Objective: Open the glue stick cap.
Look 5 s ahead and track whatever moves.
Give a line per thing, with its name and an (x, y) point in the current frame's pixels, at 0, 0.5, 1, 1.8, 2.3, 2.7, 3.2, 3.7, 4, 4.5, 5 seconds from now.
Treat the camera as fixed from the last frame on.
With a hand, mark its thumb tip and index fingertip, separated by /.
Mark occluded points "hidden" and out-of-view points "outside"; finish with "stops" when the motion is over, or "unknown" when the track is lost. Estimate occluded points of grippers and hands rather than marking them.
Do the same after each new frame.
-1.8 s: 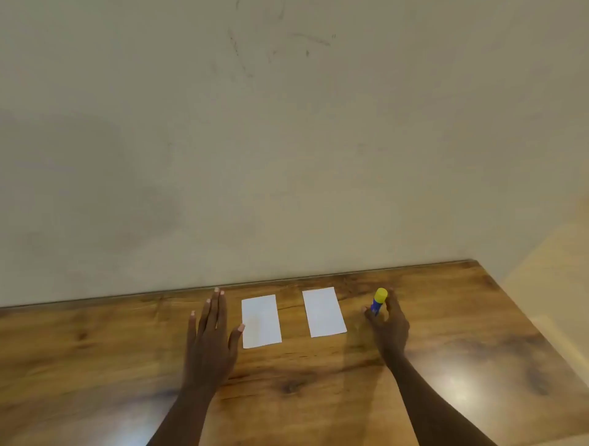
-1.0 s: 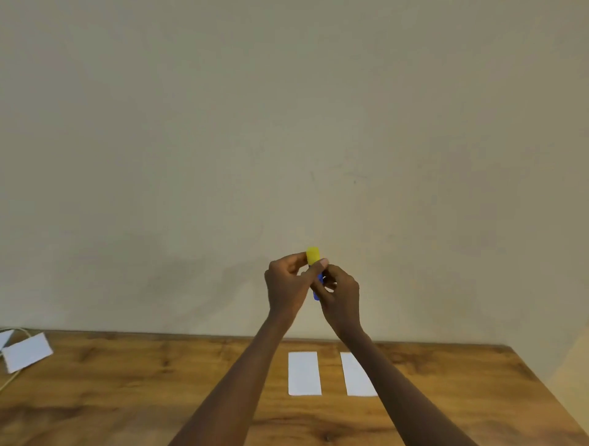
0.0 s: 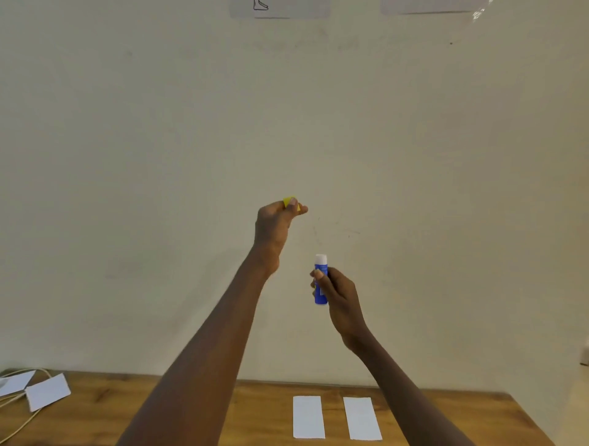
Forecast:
blue glue stick: (321, 280) (317, 233) (314, 231) (318, 232) (318, 230) (320, 231) (323, 234) (315, 232) (316, 234) (312, 232) (317, 235)
yellow glue stick cap: (290, 202) (289, 226) (288, 213) (292, 212) (292, 211) (295, 211) (298, 214) (292, 213) (294, 214) (290, 214) (295, 216)
left hand: (292, 200)/(302, 207) (313, 223)/(308, 229) (312, 216)/(298, 224) (315, 217)/(303, 225) (314, 213)/(306, 220) (318, 214)/(308, 223) (320, 216)/(309, 225) (315, 215)/(303, 225) (316, 217)/(301, 228) (312, 216)/(300, 228) (317, 220)/(304, 230)
right hand: (315, 273)/(309, 280) (315, 236)/(321, 235) (314, 247)/(317, 243) (317, 244)/(319, 248) (326, 243)/(313, 249) (324, 245)/(319, 246) (317, 249)/(328, 249) (310, 248)/(319, 247) (324, 246)/(310, 253) (317, 246)/(309, 250) (317, 249)/(315, 252)

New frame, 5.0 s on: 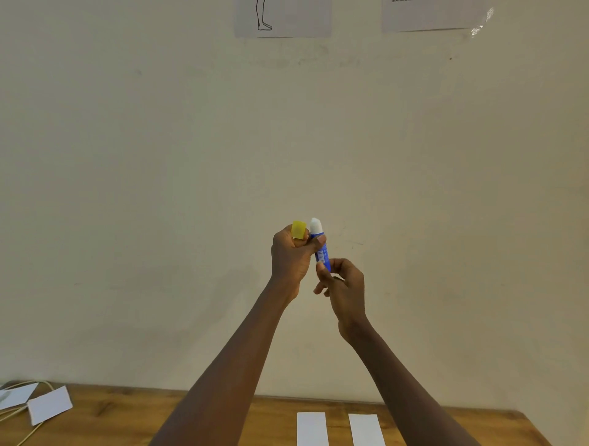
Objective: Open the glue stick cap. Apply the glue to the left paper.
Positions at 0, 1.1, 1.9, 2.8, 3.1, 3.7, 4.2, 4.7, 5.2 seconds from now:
blue glue stick: (320, 247) (318, 246) (319, 248) (316, 330) (320, 384) (323, 441) (318, 432) (316, 435) (304, 444)
yellow glue stick cap: (298, 229) (297, 230) (296, 232) (294, 322) (285, 377) (281, 442) outside stops
white paper slip: (312, 431) (312, 431) (312, 431) (312, 431) (312, 431) outside outside stops
left hand: (319, 233)/(306, 244) (319, 232)/(307, 241) (320, 235)/(308, 243) (316, 325)/(306, 332) (306, 384)/(296, 389) outside/(277, 436) outside/(268, 437) outside/(269, 431) outside/(267, 431)
right hand: (320, 261)/(318, 265) (320, 261)/(315, 266) (316, 265)/(316, 264) (312, 336)/(323, 319) (310, 397)/(315, 379) outside/(315, 435) outside/(309, 429) (298, 441)/(304, 435) outside/(294, 445)

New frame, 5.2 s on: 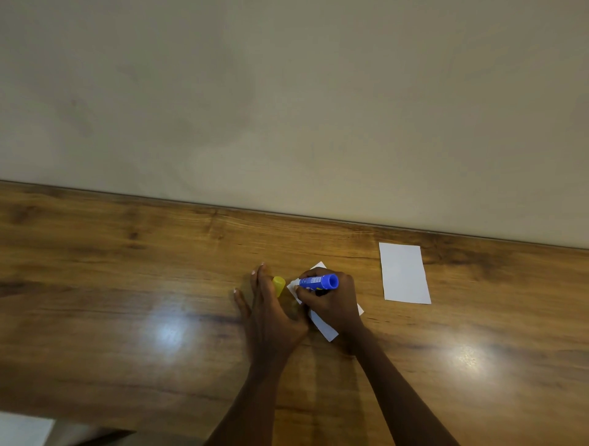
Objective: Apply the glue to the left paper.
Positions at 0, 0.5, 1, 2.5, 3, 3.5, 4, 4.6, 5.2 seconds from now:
blue glue stick: (316, 282) (348, 267) (329, 296) (349, 269) (331, 283) (329, 282) (319, 275) (336, 259) (334, 287)
white paper slip: (324, 303) (326, 303) (316, 290) (318, 285) (319, 282) (321, 292) (319, 293) (321, 290) (318, 283)
right hand: (295, 288)/(300, 282) (330, 267)/(338, 258) (312, 305)/(316, 277) (333, 268)/(341, 258) (311, 293)/(324, 268) (335, 296)/(312, 277) (302, 275)/(306, 274) (321, 256)/(327, 256) (315, 307)/(320, 278)

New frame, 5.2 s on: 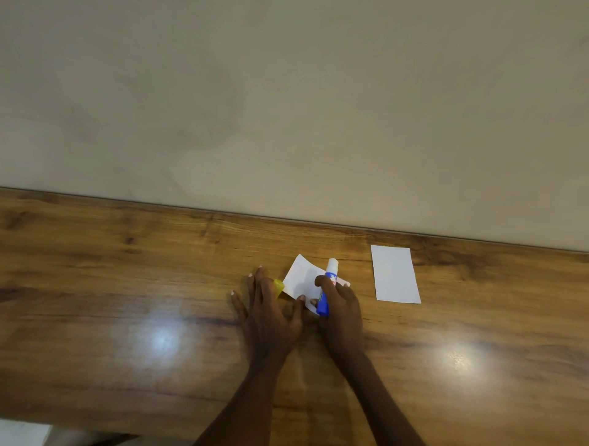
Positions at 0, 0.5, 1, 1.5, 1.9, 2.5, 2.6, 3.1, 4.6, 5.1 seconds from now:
blue glue stick: (328, 289) (330, 271) (311, 283) (329, 270) (344, 258) (340, 280) (342, 280) (337, 287) (343, 269) (332, 305)
white paper slip: (313, 285) (313, 289) (316, 289) (317, 290) (316, 289) (315, 288) (314, 288) (319, 298) (330, 301) (326, 293)
left hand: (300, 294)/(263, 267) (296, 300)/(265, 271) (295, 299)/(267, 272) (296, 300)/(270, 277) (296, 300)/(272, 276) (295, 300)/(270, 277) (294, 298)/(270, 276) (290, 292)/(267, 273) (302, 301)/(275, 281) (298, 300)/(274, 279)
right hand: (310, 308)/(314, 280) (318, 283)/(314, 267) (298, 285)/(296, 284) (317, 268)/(318, 264) (331, 256)/(339, 243) (322, 291)/(330, 267) (324, 289)/(332, 265) (332, 303)/(326, 271) (327, 266)/(332, 267) (318, 311)/(322, 284)

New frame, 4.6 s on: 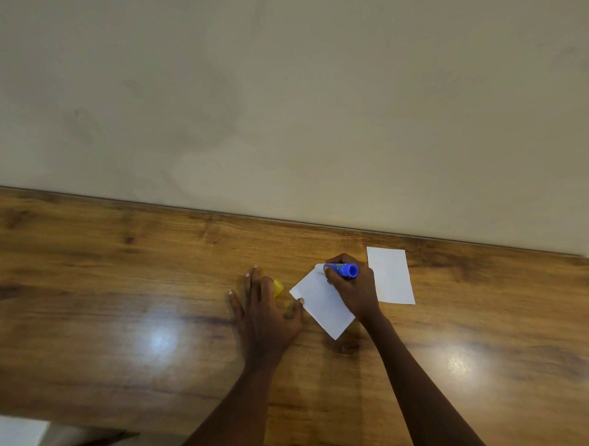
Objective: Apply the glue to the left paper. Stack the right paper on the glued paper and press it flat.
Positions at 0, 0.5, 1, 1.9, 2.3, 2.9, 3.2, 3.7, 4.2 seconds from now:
blue glue stick: (339, 269) (327, 305) (326, 293) (518, 339) (520, 352) stops
yellow glue stick cap: (277, 288) (276, 287) (275, 288) (465, 334) (455, 340) stops
white paper slip: (326, 302) (322, 294) stops
white paper slip: (390, 275) (390, 275) (390, 275) (390, 275) (390, 275) (390, 275) (390, 275) (389, 274) (347, 271)
left hand: (298, 301)/(271, 281) (294, 300)/(271, 279) (283, 292)/(268, 276) (471, 337)/(460, 307) (461, 343)/(446, 304) (329, 316)/(318, 280) (303, 312)/(293, 279) (283, 308)/(270, 279) (288, 312)/(282, 291)
right hand: (323, 267)/(328, 268) (314, 311)/(318, 284) (297, 301)/(313, 278) (487, 342)/(512, 328) (487, 361)/(506, 339) (561, 360)/outside (456, 285)/(452, 264) (386, 288)/(413, 284) (363, 266)/(360, 259)

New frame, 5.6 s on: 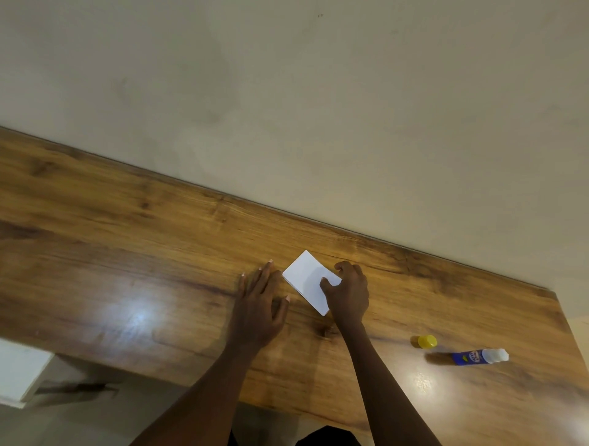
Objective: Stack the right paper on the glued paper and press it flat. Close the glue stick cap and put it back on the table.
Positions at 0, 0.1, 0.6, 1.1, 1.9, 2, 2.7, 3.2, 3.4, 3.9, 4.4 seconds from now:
blue glue stick: (479, 357) (479, 357) (479, 357) (479, 357) (479, 357) (479, 357) (479, 357) (479, 357) (479, 357) (472, 353) (526, 256)
yellow glue stick cap: (427, 341) (427, 341) (427, 341) (427, 341) (427, 341) (427, 341) (427, 341) (427, 341) (426, 341) (424, 340) (461, 227)
white paper slip: (314, 282) (314, 282) (314, 285) (314, 285) (314, 285) (315, 285) (316, 262) (317, 254) stops
left hand: (287, 294)/(279, 267) (289, 295)/(282, 267) (286, 293)/(282, 267) (286, 293)/(281, 269) (283, 292)/(280, 267) (282, 293)/(280, 268) (287, 292)/(280, 261) (297, 298)/(282, 261) (322, 316)/(296, 267) (445, 351)/(436, 319) (491, 240)/(490, 225)
right hand: (324, 277)/(337, 269) (325, 278)/(337, 268) (329, 276)/(314, 249) (342, 323)/(343, 296) (295, 285)/(287, 274) (297, 281)/(288, 272) (311, 274)/(314, 256) (351, 266)/(351, 252) (462, 300)/(478, 285) (459, 357)/(474, 344) (505, 253)/(510, 261)

